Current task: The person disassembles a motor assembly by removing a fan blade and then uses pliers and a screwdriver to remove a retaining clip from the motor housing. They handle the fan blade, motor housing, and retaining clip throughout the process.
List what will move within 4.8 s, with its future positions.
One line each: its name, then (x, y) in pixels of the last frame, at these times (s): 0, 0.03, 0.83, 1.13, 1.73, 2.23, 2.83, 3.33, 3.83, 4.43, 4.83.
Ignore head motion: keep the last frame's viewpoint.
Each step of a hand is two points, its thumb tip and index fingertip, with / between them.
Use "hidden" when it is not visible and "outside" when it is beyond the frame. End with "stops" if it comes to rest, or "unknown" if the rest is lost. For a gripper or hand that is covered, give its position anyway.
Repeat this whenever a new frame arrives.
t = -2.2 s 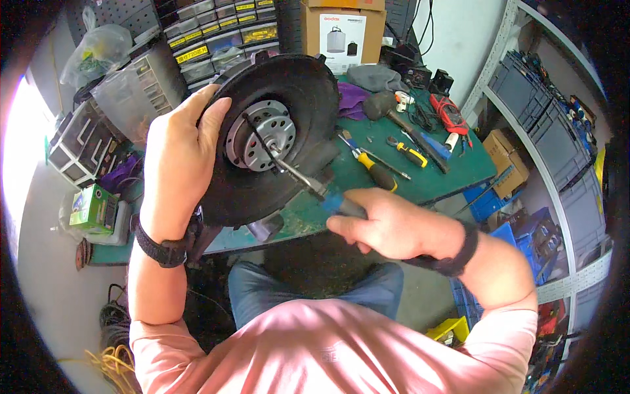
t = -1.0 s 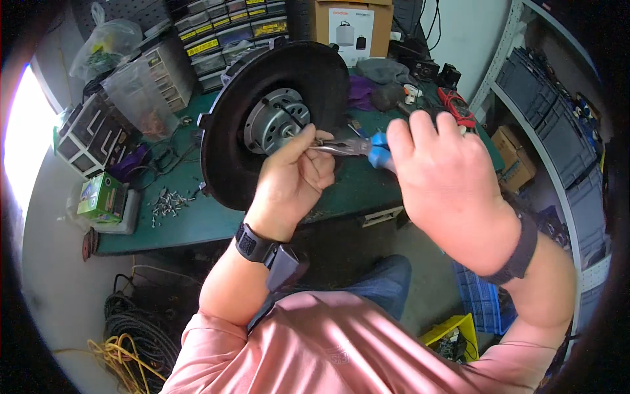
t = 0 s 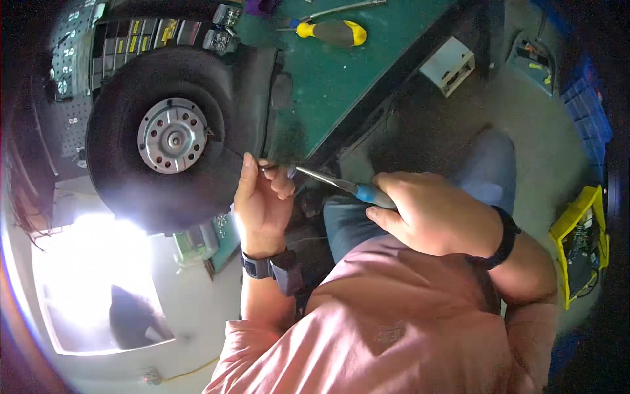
blue-handled needle-nose pliers: (358, 190) (359, 189) (364, 195) (368, 191) (370, 189) (371, 190) (315, 167) (291, 152) (285, 149) (283, 146) (271, 147)
black L-shaped hex key: (241, 156) (242, 154) (230, 138) (226, 148) (226, 147) (217, 138) (226, 141) (235, 135) (231, 135) (241, 134) (219, 136)
left hand: (239, 157)/(259, 165) (240, 158)/(260, 165) (220, 137)/(238, 142) (219, 152)/(233, 154) (219, 153)/(234, 155) (208, 145)/(222, 146) (218, 139)/(233, 136) (229, 134)/(245, 129) (230, 130)/(250, 124) (229, 129)/(249, 119) (235, 142)/(249, 126)
right hand: (375, 214)/(389, 202) (376, 213)/(390, 200) (383, 217)/(390, 196) (386, 207)/(397, 198) (390, 210)/(392, 188) (390, 207)/(399, 193) (324, 192)/(358, 194) (295, 177)/(332, 186) (284, 171)/(323, 180) (277, 174)/(308, 170) (280, 179)/(299, 180)

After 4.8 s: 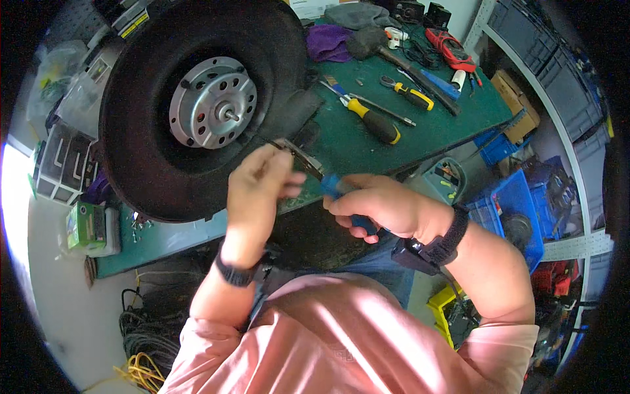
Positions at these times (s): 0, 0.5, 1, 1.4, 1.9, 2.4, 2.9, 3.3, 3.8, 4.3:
blue-handled needle-nose pliers: (326, 180) (327, 181) (330, 176) (328, 174) (335, 149) (326, 150) (325, 168) (380, 174) (356, 129) (347, 124)
black L-shaped hex key: (270, 141) (270, 144) (276, 142) (272, 141) (272, 132) (276, 136) (277, 146) (310, 118) (284, 91) (287, 84)
left hand: (282, 155)/(288, 148) (140, 63)/(150, 33) (139, 71)/(149, 34) (140, 72)/(149, 37) (143, 68)/(154, 37) (74, 125)/(81, 88) (261, 135)/(283, 131) (301, 115)/(322, 121) (272, 81)/(287, 86) (263, 77)/(281, 82)
right hand: (329, 208)/(334, 214) (331, 209)/(340, 214) (334, 208)/(343, 210) (333, 211)/(345, 210) (364, 165)/(369, 152) (365, 151)/(365, 138) (360, 167)/(364, 158) (382, 215)/(387, 212) (365, 161)/(361, 173) (354, 158)/(347, 170)

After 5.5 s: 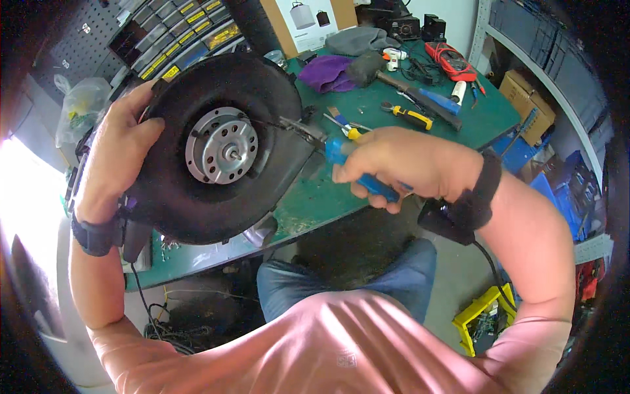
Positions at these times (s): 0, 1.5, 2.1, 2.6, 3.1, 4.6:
blue-handled needle-nose pliers: (330, 146) (318, 119) (318, 134) (371, 212) (289, 247) (278, 247)
black L-shaped hex key: (269, 122) (284, 120) (265, 135) (277, 186) (246, 208) (230, 204)
left hand: (158, 126)/(176, 96) (150, 131)/(170, 98) (266, 199)/(284, 189) (282, 187)/(307, 181) (232, 194)/(252, 195) (152, 202)/(132, 184)
right hand: (340, 176)/(357, 189) (353, 111)/(354, 102) (357, 127)/(358, 118) (386, 230)/(382, 203) (292, 276)/(288, 266) (285, 265)/(276, 275)

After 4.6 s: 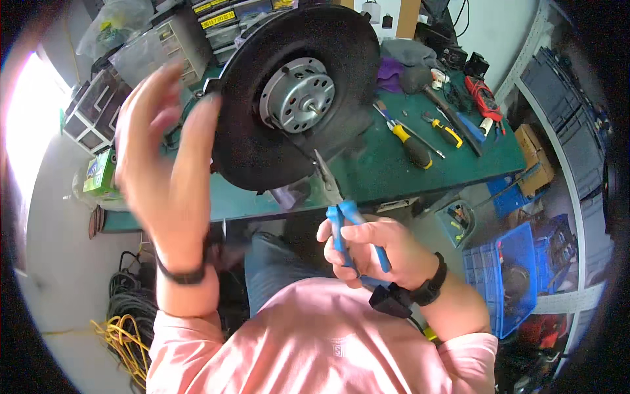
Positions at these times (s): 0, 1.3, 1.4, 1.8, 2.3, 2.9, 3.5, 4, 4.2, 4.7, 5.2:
blue-handled needle-nose pliers: (340, 205) (350, 190) (351, 190) (357, 193) (364, 169) (365, 164) (360, 179) (451, 115) (424, 114) stops
black L-shaped hex key: (300, 150) (297, 141) (298, 141) (297, 151) hidden hidden (292, 163) (308, 187) (305, 202) (304, 170) (296, 150)
left hand: (227, 113)/(206, 85) (227, 78)/(227, 56) (227, 79)/(228, 56) (229, 75)/(227, 53) (238, 78)/(242, 52) (305, 148)/(327, 161) (280, 144)/(289, 153) (314, 194)/(312, 210) (312, 214)/(311, 228) (324, 181)/(333, 192) (298, 149)/(316, 154)
right hand: (348, 224)/(325, 236) (359, 221)/(344, 219) (359, 223)/(344, 219) (365, 220)/(366, 204) (399, 165)/(398, 152) (402, 174)/(388, 132) (387, 186)/(394, 167) (454, 130)/(462, 125) (424, 126)/(433, 121) (380, 172)/(383, 171) (323, 175)/(324, 176)

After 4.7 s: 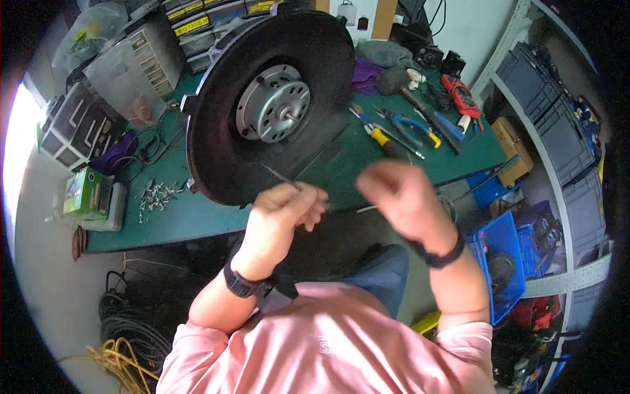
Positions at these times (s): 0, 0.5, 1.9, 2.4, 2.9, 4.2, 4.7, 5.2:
black L-shaped hex key: (286, 180) (278, 160) (288, 163) (288, 162) (287, 152) (291, 165) stops
left hand: (308, 191)/(317, 201) (280, 160)/(298, 164) (273, 147)/(291, 157) (272, 149)/(287, 155) (274, 149)/(287, 157) (277, 157)/(288, 155) (270, 151)/(284, 160) (274, 155)/(291, 152)
right hand: (363, 179)/(366, 177) (306, 186)/(307, 186) (289, 177)/(289, 202) (303, 169)/(306, 178) (308, 183)/(314, 173) (316, 160)/(303, 191) (292, 177)/(303, 179) (317, 153)/(304, 174)

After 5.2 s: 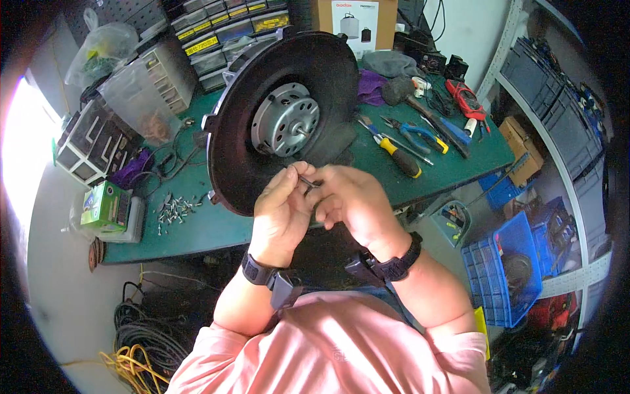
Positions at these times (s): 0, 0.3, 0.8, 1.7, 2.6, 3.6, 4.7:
black L-shaped hex key: (303, 180) (303, 175) (307, 180) (302, 187) (301, 182) (302, 173) (329, 117)
round black housing with silver motor: (285, 120) (285, 120) (285, 120) (285, 120) (285, 120) (285, 120) (261, 119)
left hand: (288, 169)/(305, 166) (290, 167)/(309, 161) (289, 170)/(302, 169) (286, 169)/(297, 172) (284, 170)/(299, 168) (293, 177)/(303, 167) (187, 142)/(178, 126)
right hand: (328, 166)/(317, 186) (314, 184)/(312, 175) (326, 187)/(318, 188) (310, 192)/(314, 175) (306, 184)/(316, 186) (310, 185)/(314, 181) (343, 129)/(346, 142)

